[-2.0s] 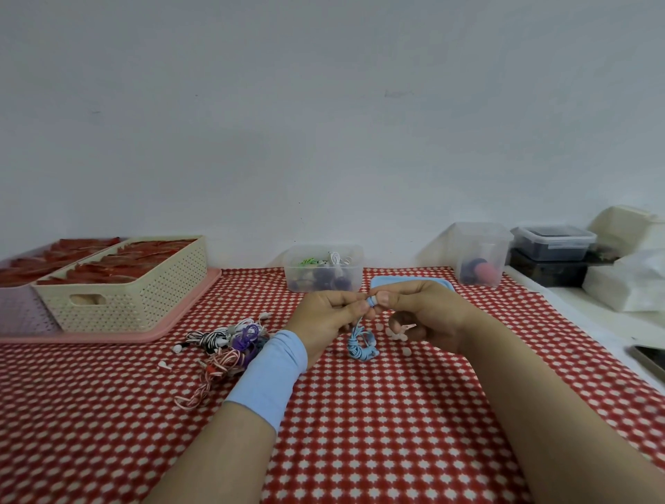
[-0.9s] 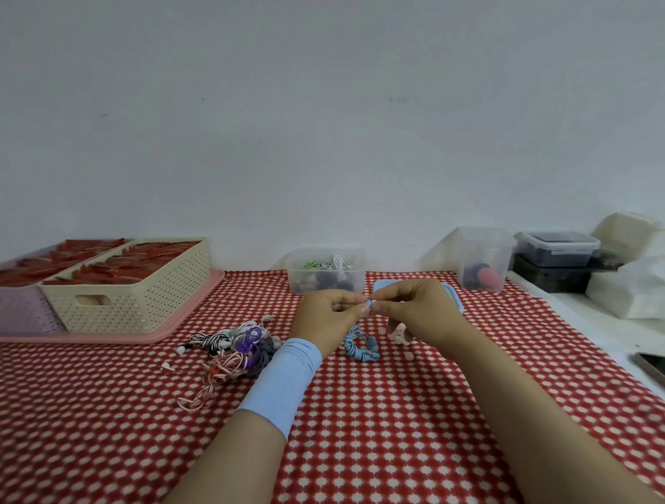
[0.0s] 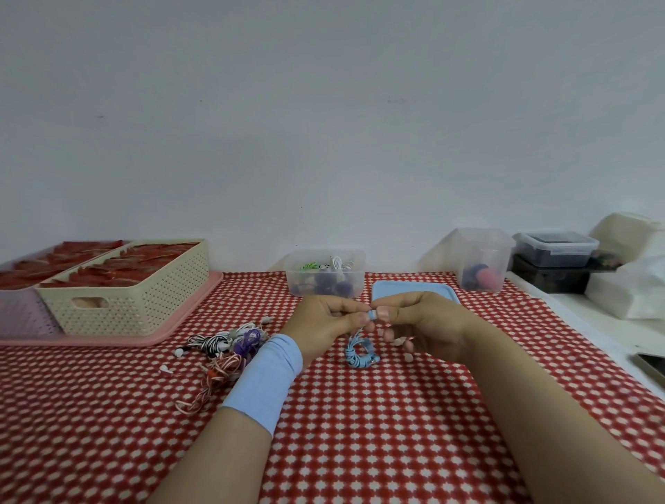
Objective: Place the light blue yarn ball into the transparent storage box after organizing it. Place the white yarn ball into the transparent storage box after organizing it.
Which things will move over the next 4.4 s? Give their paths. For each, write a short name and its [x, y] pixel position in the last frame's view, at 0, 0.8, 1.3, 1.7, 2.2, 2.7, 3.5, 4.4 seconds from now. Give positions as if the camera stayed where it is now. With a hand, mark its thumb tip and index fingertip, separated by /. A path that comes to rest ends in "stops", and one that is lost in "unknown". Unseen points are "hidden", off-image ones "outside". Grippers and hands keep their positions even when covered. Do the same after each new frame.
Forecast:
light blue coiled earphones: [362, 352] [357, 349] [362, 354] [358, 353] [351, 354] [331, 285] [304, 261] [296, 265]
left hand: [366, 314]/[370, 308] [360, 310]/[361, 307] [364, 316]/[367, 311] [359, 313]/[360, 309] [345, 343]/[339, 340] [331, 270]/[336, 259] [306, 258]/[304, 255] [235, 335]/[238, 334]
right hand: [377, 316]/[365, 314] [365, 311]/[362, 308] [372, 315]/[361, 317] [367, 311]/[361, 310] [372, 316]/[366, 315] [338, 281]/[340, 281] [317, 249]/[313, 248] [248, 320]/[238, 308]

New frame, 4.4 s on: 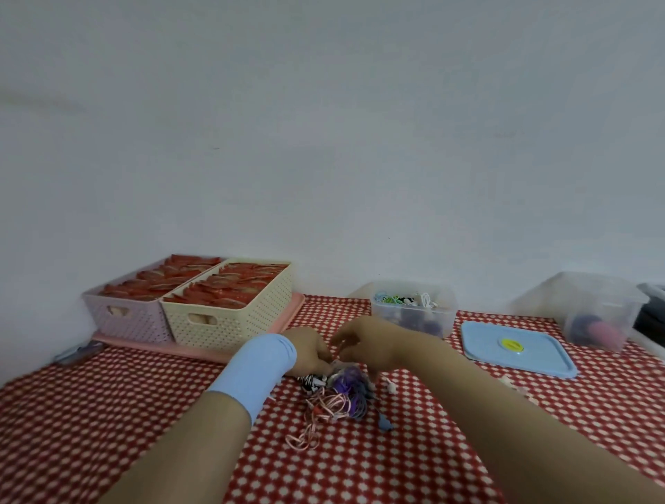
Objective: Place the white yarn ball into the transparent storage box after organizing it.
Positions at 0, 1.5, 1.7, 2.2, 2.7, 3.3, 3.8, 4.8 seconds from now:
white coiled earphones: hidden [433, 379] [446, 386] [481, 401] [466, 393] [455, 383] [452, 388] [462, 395]
left hand: [332, 369]/[331, 367] [419, 354]/[418, 365] [460, 350]/[476, 358] [482, 393]/[489, 384] [479, 367]/[480, 358] [466, 355]/[469, 346] [468, 356]/[469, 350] [476, 362]/[484, 361]
right hand: [344, 354]/[332, 339] [497, 359]/[484, 356] [509, 369]/[497, 364] [498, 375]/[495, 380] [497, 370]/[497, 371] [481, 358]/[471, 355] [486, 356]/[479, 356] [495, 371]/[476, 368]

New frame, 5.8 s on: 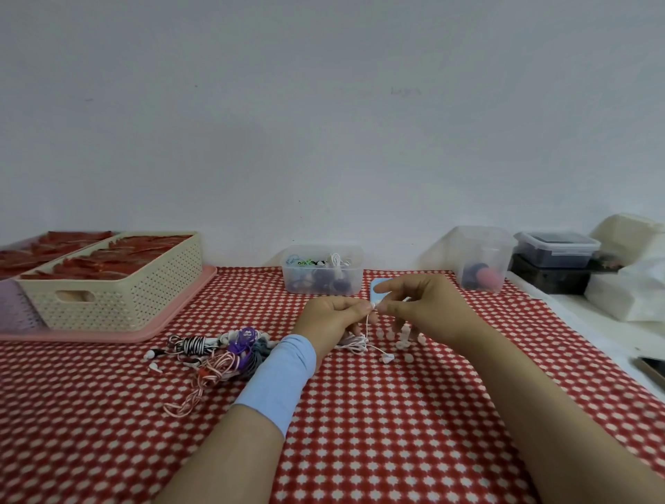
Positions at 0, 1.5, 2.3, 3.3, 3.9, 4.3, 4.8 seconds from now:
left hand: [369, 302]/[376, 314] [370, 318]/[375, 302] [405, 352]/[404, 341] [371, 304]/[380, 296] [374, 306]/[382, 303] [366, 304]/[373, 299] [370, 308]/[375, 304]
right hand: [380, 306]/[375, 296] [400, 340]/[397, 337] [402, 319]/[391, 319] [387, 299]/[375, 299] [380, 302]/[370, 300] [379, 299]/[372, 296] [379, 303]/[374, 302]

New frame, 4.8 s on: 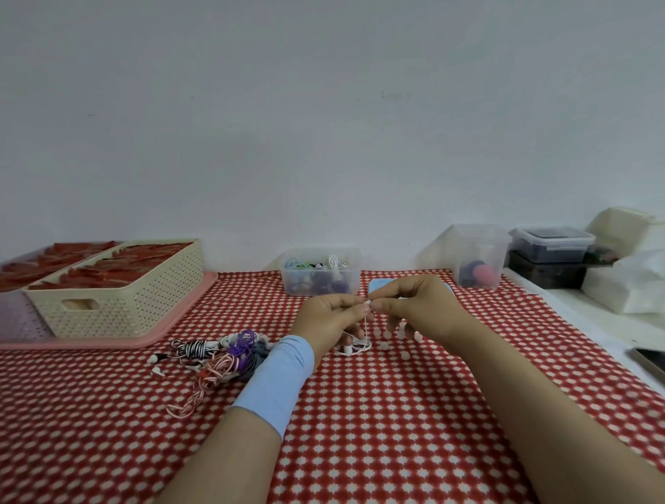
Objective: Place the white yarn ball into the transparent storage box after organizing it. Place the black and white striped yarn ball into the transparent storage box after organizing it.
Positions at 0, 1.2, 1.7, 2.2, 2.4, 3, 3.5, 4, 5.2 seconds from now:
white coiled earphones: [355, 345] [352, 344] [345, 337] [339, 334] [338, 331] [328, 261] [306, 262] [318, 261] [318, 261]
black and white striped earphones: [193, 349] [193, 349] [193, 349] [193, 349] [193, 349] [193, 349] hidden hidden [236, 258]
left hand: [366, 307]/[371, 304] [364, 310]/[371, 307] [344, 298]/[340, 283] [328, 313]/[326, 298] [324, 316]/[327, 301] [313, 256]/[316, 244] [295, 256]/[292, 254] [280, 257]/[286, 249] [227, 259]/[234, 232]
right hand: [373, 302]/[368, 301] [371, 306]/[364, 306] [359, 321]/[352, 311] [337, 345]/[334, 318] [338, 344]/[337, 330] [338, 267]/[337, 263] [310, 256]/[309, 240] [311, 248]/[298, 245] [236, 269]/[227, 268]

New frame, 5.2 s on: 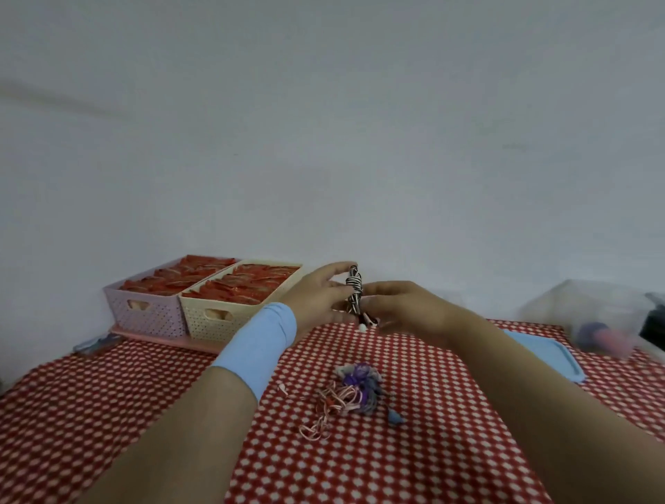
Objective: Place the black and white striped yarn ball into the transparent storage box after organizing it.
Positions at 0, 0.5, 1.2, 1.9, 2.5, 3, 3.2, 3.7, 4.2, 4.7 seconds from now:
black and white striped earphones: [354, 292] [457, 366] [460, 378] [464, 391] [467, 394] [477, 399] [477, 401] [485, 404] stops
left hand: [354, 295]/[358, 269] [471, 368]/[460, 348] [484, 393]/[481, 394] [470, 356]/[479, 350] [473, 353]/[485, 356] [479, 356]/[491, 359] [479, 355]/[488, 355] [478, 354]/[484, 356] [477, 353]/[488, 356] [479, 356]/[492, 361]
right hand: [361, 305]/[350, 302] [498, 371]/[486, 364] [494, 372]/[488, 370] [489, 356]/[485, 357] [486, 354]/[473, 352] [488, 358]/[474, 354] [488, 357]/[480, 352] [491, 359]/[484, 354] [498, 354]/[480, 354] [494, 355]/[480, 359]

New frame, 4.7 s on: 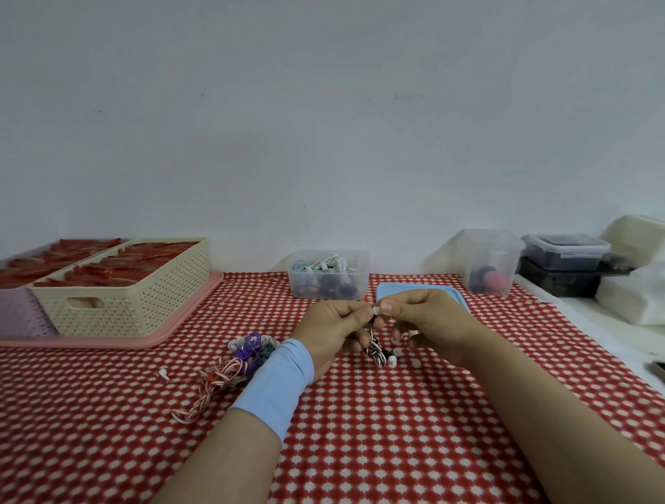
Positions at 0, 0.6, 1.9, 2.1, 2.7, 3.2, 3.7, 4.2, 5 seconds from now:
black and white striped earphones: [378, 352] [383, 357] [380, 346] [379, 346] [384, 349] [368, 344] [359, 356] [369, 363] [375, 341]
left hand: [371, 309]/[383, 312] [371, 311]/[380, 314] [372, 312]/[376, 311] [374, 316]/[374, 311] [378, 314]/[383, 309] [361, 311]/[366, 302] [356, 330]/[363, 322] [384, 352]/[388, 347] [374, 311]/[378, 302]
right hand: [380, 305]/[372, 312] [379, 309]/[372, 317] [378, 314]/[374, 308] [380, 314]/[377, 305] [385, 312]/[374, 307] [402, 320]/[392, 317] [397, 325]/[389, 323] [389, 315]/[383, 312] [383, 305]/[377, 307]

